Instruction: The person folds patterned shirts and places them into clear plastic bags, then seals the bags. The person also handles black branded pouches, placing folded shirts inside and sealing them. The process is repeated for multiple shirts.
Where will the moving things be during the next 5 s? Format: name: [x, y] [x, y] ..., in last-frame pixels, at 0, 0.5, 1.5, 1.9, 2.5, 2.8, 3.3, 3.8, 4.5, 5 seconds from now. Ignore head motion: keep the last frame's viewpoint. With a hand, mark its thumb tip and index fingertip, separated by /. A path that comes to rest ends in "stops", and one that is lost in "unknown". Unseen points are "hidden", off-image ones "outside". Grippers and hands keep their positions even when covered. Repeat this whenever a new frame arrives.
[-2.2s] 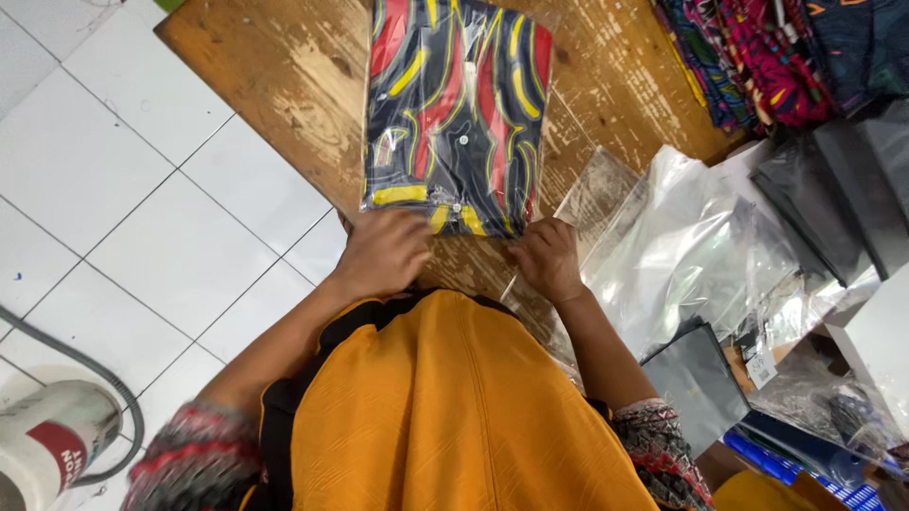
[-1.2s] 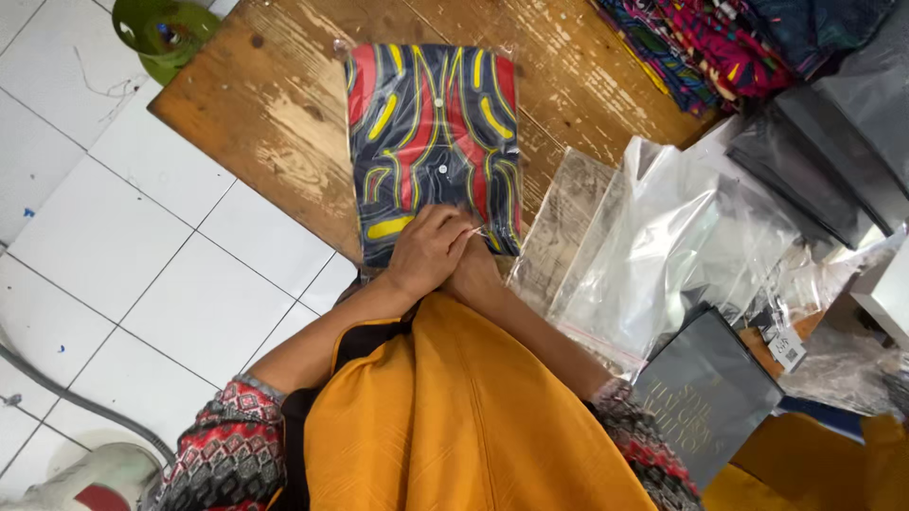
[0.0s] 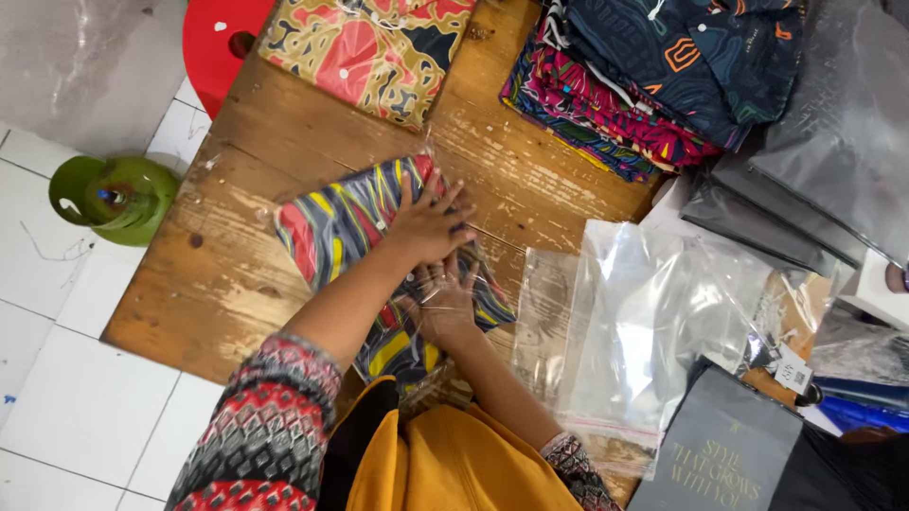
bagged navy, red and yellow shirt: [393, 267] [399, 250] [389, 259] [395, 243] [387, 243] [389, 248] [392, 258] [392, 264] [389, 253] [394, 257]
left hand: [471, 236]/[472, 209] [475, 217]/[479, 198] [459, 270]/[459, 238] [381, 265]/[367, 226] [382, 385]/[378, 369] [373, 394]/[367, 375] [359, 388]/[358, 381] [383, 403]/[370, 392] [368, 372]/[352, 373] [359, 365]/[345, 351]
right hand: [403, 300]/[418, 249] [398, 285]/[416, 237] [392, 250]/[404, 209] [389, 288]/[388, 242] [499, 331]/[483, 315] [504, 331]/[490, 320] [506, 319]/[498, 316] [496, 317]/[497, 312] [488, 308]/[510, 294] [514, 263]/[520, 251]

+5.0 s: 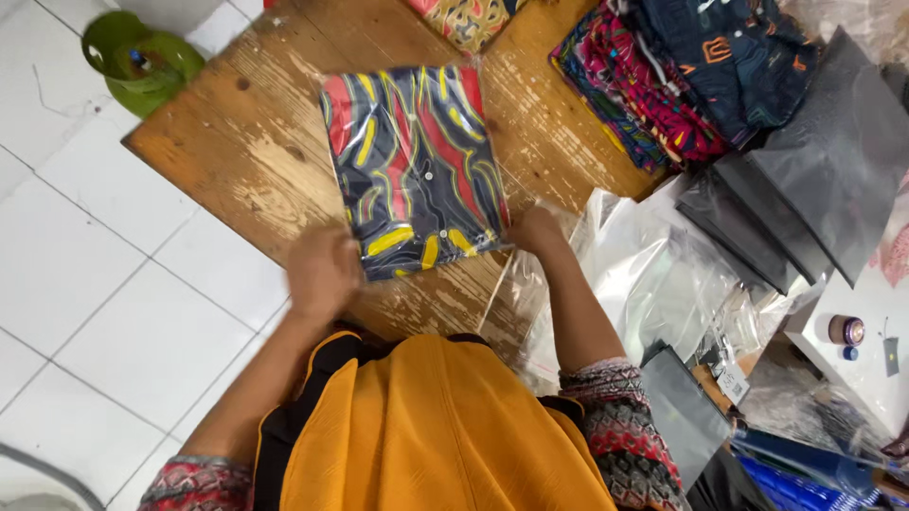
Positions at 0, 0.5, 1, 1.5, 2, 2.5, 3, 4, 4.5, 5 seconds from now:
bagged navy, red and yellow shirt: [415, 170] [407, 166] [435, 182] [347, 155] [333, 91] [449, 147] [480, 104] [682, 26] outside hidden
pile of clear plastic bags: [646, 284] [646, 284] [646, 284] [646, 284] [646, 284] [646, 284] [646, 284] [646, 284] [646, 284] [677, 266]
left hand: [362, 246]/[351, 233] [404, 291]/[412, 250] [242, 190]/[217, 141] [289, 206]/[297, 135] [292, 183]/[318, 124] [364, 134]/[380, 103] [409, 111]/[426, 87] outside [529, 153]/[535, 135] [528, 211]/[519, 194]
right hand: [516, 219]/[522, 211] [458, 236]/[466, 188] [520, 188]/[514, 162] [543, 196]/[533, 170] [537, 235]/[531, 202] [525, 217]/[524, 208] [547, 186]/[535, 186] [633, 185]/[630, 174] [813, 186]/[819, 179] [587, 260]/[590, 256]

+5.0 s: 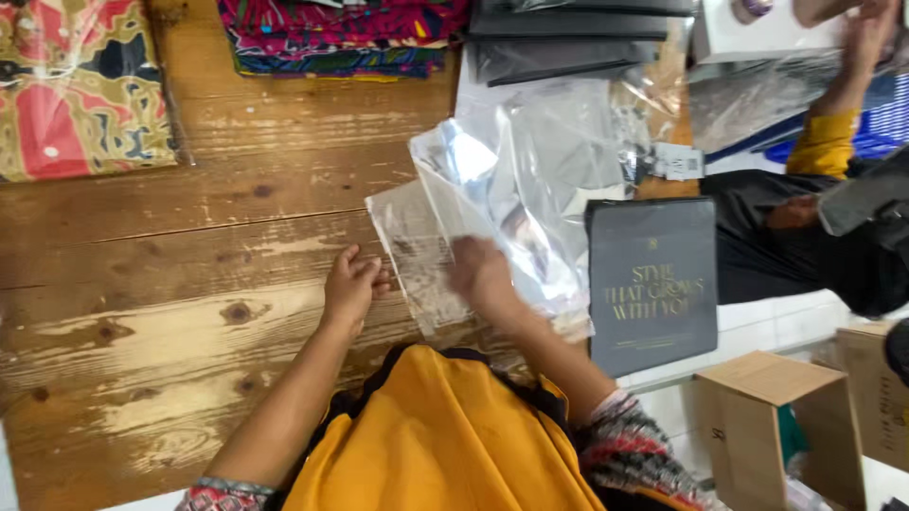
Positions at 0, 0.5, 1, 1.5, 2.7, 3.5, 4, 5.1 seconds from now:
clear plastic bag: [419, 255] [419, 255] [429, 272] [429, 227] [202, 351] [117, 410] [175, 458] [153, 445]
pile of clear plastic bags: [518, 199] [489, 223] [491, 216] [507, 195] [528, 231] [511, 210] stops
left hand: [376, 259]/[359, 245] [401, 278]/[398, 276] [381, 250]/[368, 224] [365, 216]/[336, 185] [67, 410]/[6, 412] [222, 430]/[222, 429] [94, 490]/[107, 490] outside
right hand: [454, 258]/[453, 253] [475, 282]/[485, 274] [532, 204]/[539, 195] [525, 191]/[537, 175] [533, 297]/[534, 276] [238, 403]/[245, 395] [167, 443]/[168, 429] [68, 492]/[66, 447]

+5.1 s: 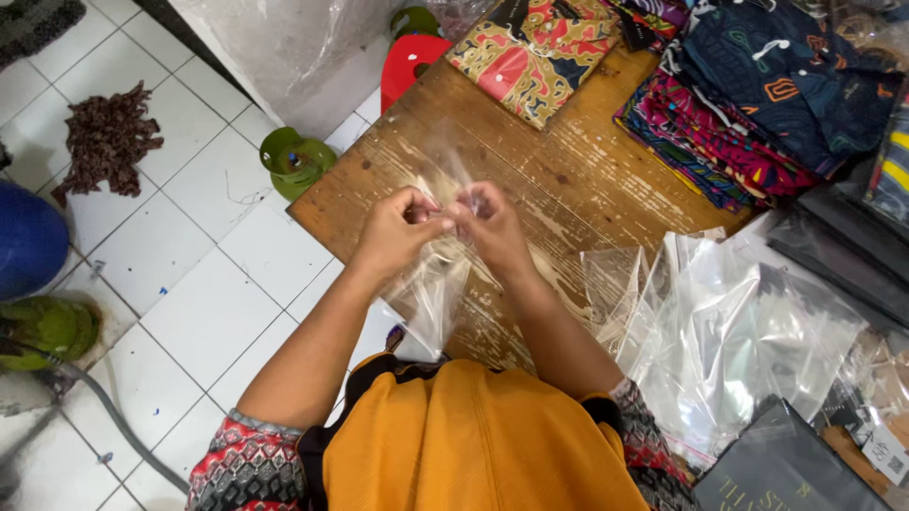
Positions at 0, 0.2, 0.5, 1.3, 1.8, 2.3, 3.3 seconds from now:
clear plastic bag: [433, 248] [420, 246] [364, 212] [416, 258] [402, 220] stops
folded navy shirt with orange motifs: [788, 82] [788, 82] [788, 82] [788, 82] outside outside [556, 228]
left hand: [433, 225]/[427, 219] [391, 174]/[392, 178] [360, 230]/[357, 223] [450, 307]/[461, 299] [572, 83]/[596, 105] [604, 63]/[626, 91] [490, 275]/[501, 256]
right hand: [456, 213]/[462, 199] [484, 212]/[489, 189] [499, 227]/[457, 240] [630, 139]/[659, 107] [678, 86]/[677, 83] [709, 211]/[726, 207] [600, 295]/[604, 278]

